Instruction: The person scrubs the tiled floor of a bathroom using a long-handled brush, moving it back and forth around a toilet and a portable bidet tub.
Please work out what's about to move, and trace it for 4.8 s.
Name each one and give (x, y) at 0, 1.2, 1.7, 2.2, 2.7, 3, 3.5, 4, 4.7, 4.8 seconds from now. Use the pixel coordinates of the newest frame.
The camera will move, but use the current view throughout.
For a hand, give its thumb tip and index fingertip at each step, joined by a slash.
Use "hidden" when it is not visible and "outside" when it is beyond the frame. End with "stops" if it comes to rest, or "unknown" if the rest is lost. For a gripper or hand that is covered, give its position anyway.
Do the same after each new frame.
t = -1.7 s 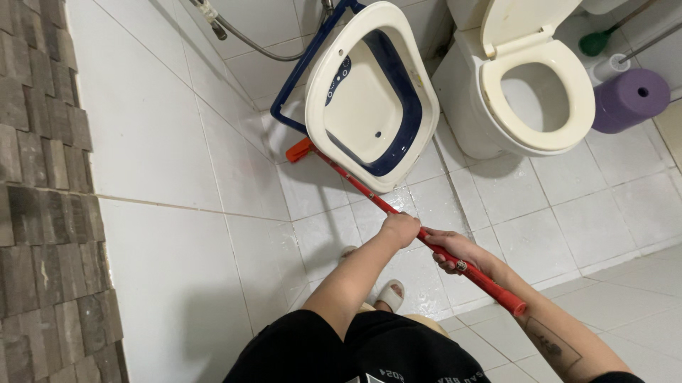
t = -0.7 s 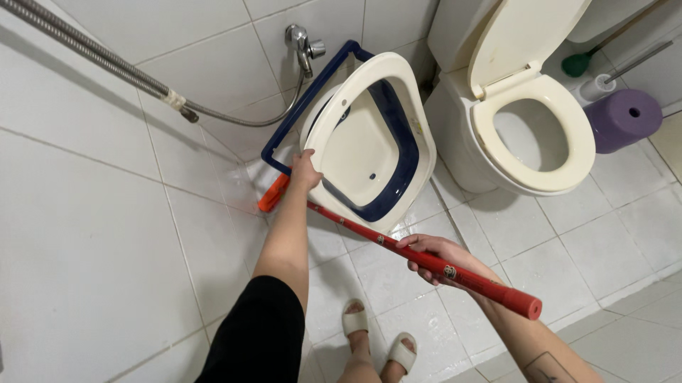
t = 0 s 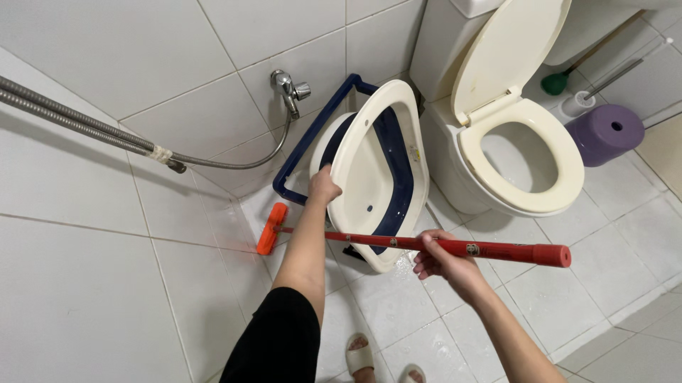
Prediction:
red long-handled floor brush: (394, 243) (431, 216) (431, 211) (433, 220) (433, 241) (429, 250) (433, 284) (431, 317) (399, 309) (391, 304)
white and navy folding tub: (371, 172) (408, 140) (401, 145) (395, 145) (407, 159) (421, 189) stops
left hand: (337, 190)/(330, 172) (362, 162)/(360, 150) (360, 174)/(351, 147) (348, 168)/(344, 132) (355, 194)/(361, 166) (378, 238)/(388, 213) (425, 295)/(423, 273) (429, 323)/(429, 314) (406, 317)/(400, 295) (399, 320)/(395, 295)
right hand: (424, 238)/(415, 244) (452, 208)/(443, 212) (453, 206)/(447, 203) (470, 202)/(452, 210) (456, 233)/(444, 234) (443, 248)/(439, 251) (452, 289)/(441, 286) (457, 330)/(445, 332) (424, 323)/(411, 321) (415, 320)/(405, 320)

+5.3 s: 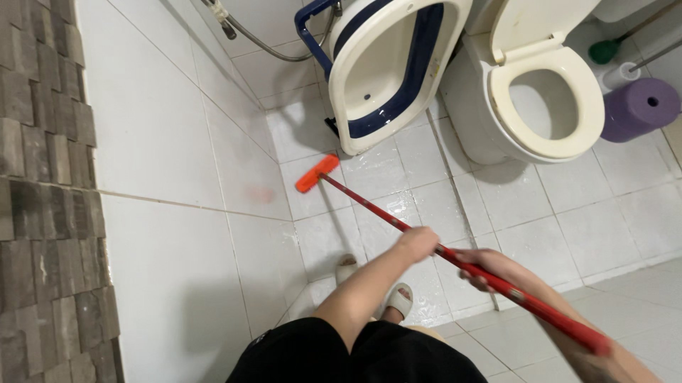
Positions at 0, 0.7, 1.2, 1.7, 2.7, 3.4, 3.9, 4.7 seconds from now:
red long-handled floor brush: (416, 235) (395, 231) (464, 252) (480, 236) (389, 227) (447, 250) (487, 217) (554, 289)
left hand: (431, 250)/(430, 251) (397, 237)/(398, 238) (478, 266)/(481, 268) (488, 254)/(489, 254) (392, 235)/(392, 236) (449, 261)/(449, 263) (482, 228)/(481, 218) (550, 311)/(546, 307)
right hand: (460, 253)/(462, 268) (422, 244)/(411, 246) (513, 280)/(498, 275) (522, 269)/(510, 263) (419, 243)/(407, 238) (486, 270)/(473, 266) (527, 237)/(508, 233) (607, 334)/(587, 327)

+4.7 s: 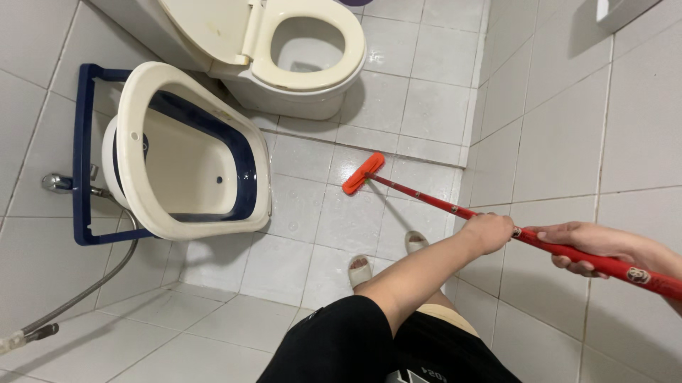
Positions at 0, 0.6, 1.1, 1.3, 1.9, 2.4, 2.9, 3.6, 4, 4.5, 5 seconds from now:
red long-handled floor brush: (485, 221) (361, 210) (472, 183) (480, 174) (456, 101) (453, 99) (483, 182) (440, 77) (401, 11) (481, 47) outside
left hand: (504, 233)/(500, 229) (365, 216)/(365, 212) (470, 187)/(472, 183) (476, 186)/(476, 180) (442, 117)/(457, 104) (439, 110)/(454, 108) (478, 204)/(478, 202) (437, 87)/(435, 91) (397, 31)/(397, 31) (477, 70)/(477, 66) outside
right hand: (538, 235)/(527, 233) (381, 220)/(376, 213) (513, 201)/(497, 193) (516, 188)/(500, 188) (473, 114)/(463, 112) (465, 107)/(457, 105) (511, 199)/(499, 200) (457, 80)/(449, 81) (420, 11)/(410, 13) (509, 41)/(498, 49) outside

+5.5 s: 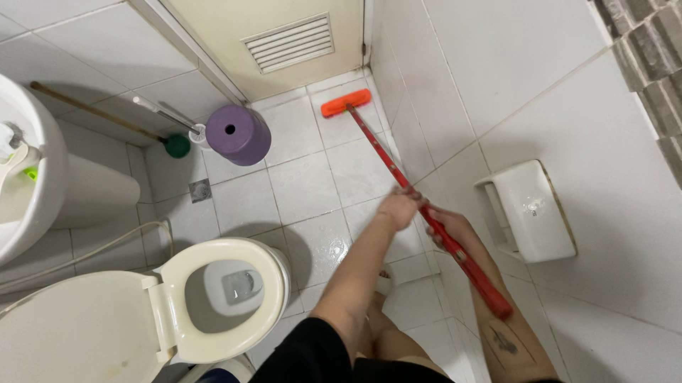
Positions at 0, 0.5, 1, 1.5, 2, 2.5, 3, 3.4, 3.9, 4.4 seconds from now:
red long-handled floor brush: (412, 196) (425, 233) (340, 270) (282, 222) (281, 174) (303, 149) (278, 187) (297, 147) (295, 185) (321, 165)
left hand: (409, 210)/(424, 197) (437, 256)/(428, 246) (360, 285)/(352, 273) (295, 224)/(286, 214) (295, 175)/(286, 167) (323, 146)/(317, 148) (291, 190)/(291, 190) (315, 144)/(311, 146) (303, 185)/(302, 183) (344, 172)/(325, 154)
right hand: (432, 209)/(424, 209) (453, 247)/(444, 246) (363, 273)/(358, 272) (291, 216)/(291, 219) (283, 162)/(282, 168) (313, 124)/(313, 133) (286, 172)/(285, 179) (305, 122)/(306, 132) (295, 172)/(294, 180) (333, 147)/(332, 152)

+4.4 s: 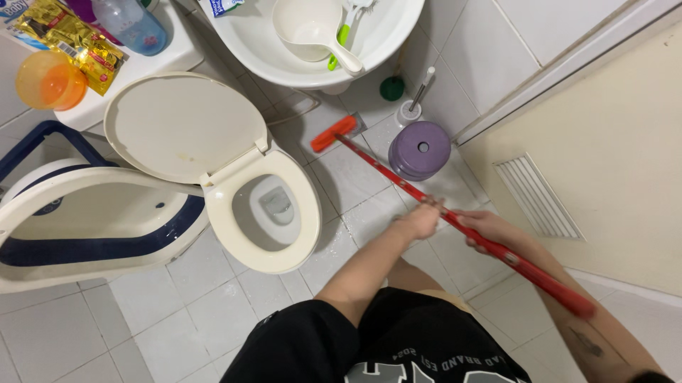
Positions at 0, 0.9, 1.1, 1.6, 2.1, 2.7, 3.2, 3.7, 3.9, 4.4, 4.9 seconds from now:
red long-handled floor brush: (432, 203) (454, 140) (483, 126) (483, 129) (482, 168) (392, 308) (372, 312) (305, 354) outside outside (250, 317)
left hand: (432, 224)/(441, 197) (466, 166)/(455, 133) (496, 152)/(485, 121) (495, 145)/(493, 128) (496, 175)/(483, 166) (397, 299)/(390, 295) (386, 299)/(371, 299) (320, 338)/(312, 336) (284, 377)/(274, 374) outside (279, 315)/(258, 298)
right hand: (461, 218)/(452, 213) (478, 147)/(469, 146) (507, 129)/(496, 129) (528, 123)/(511, 127) (523, 146)/(504, 155) (406, 306)/(399, 305) (376, 305)/(381, 306) (307, 353)/(315, 350) outside outside (258, 316)/(264, 308)

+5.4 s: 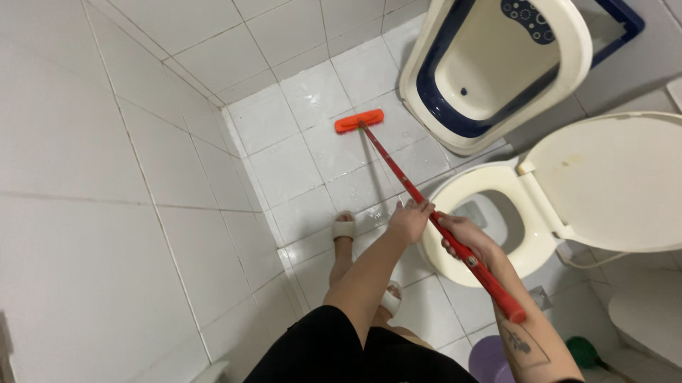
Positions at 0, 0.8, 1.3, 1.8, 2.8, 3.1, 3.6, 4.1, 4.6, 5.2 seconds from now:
red long-handled floor brush: (423, 203) (347, 126) (294, 152) (415, 192) (383, 125) (385, 110) (389, 75) (382, 72) (339, 38) (293, 82)
left hand: (419, 224)/(429, 203) (347, 136)/(353, 130) (302, 168)/(300, 154) (426, 206)/(425, 192) (378, 159)/(391, 125) (374, 141)/(391, 112) (369, 92)/(399, 80) (378, 97)/(388, 98) (338, 64)/(349, 59) (277, 98)/(288, 106)
right hand: (442, 218)/(434, 219) (357, 131)/(352, 131) (302, 155)/(300, 154) (438, 203)/(431, 201) (393, 127)/(387, 126) (395, 111)/(387, 112) (399, 80)/(393, 82) (390, 65)/(387, 73) (334, 26)/(333, 26) (288, 82)/(280, 84)

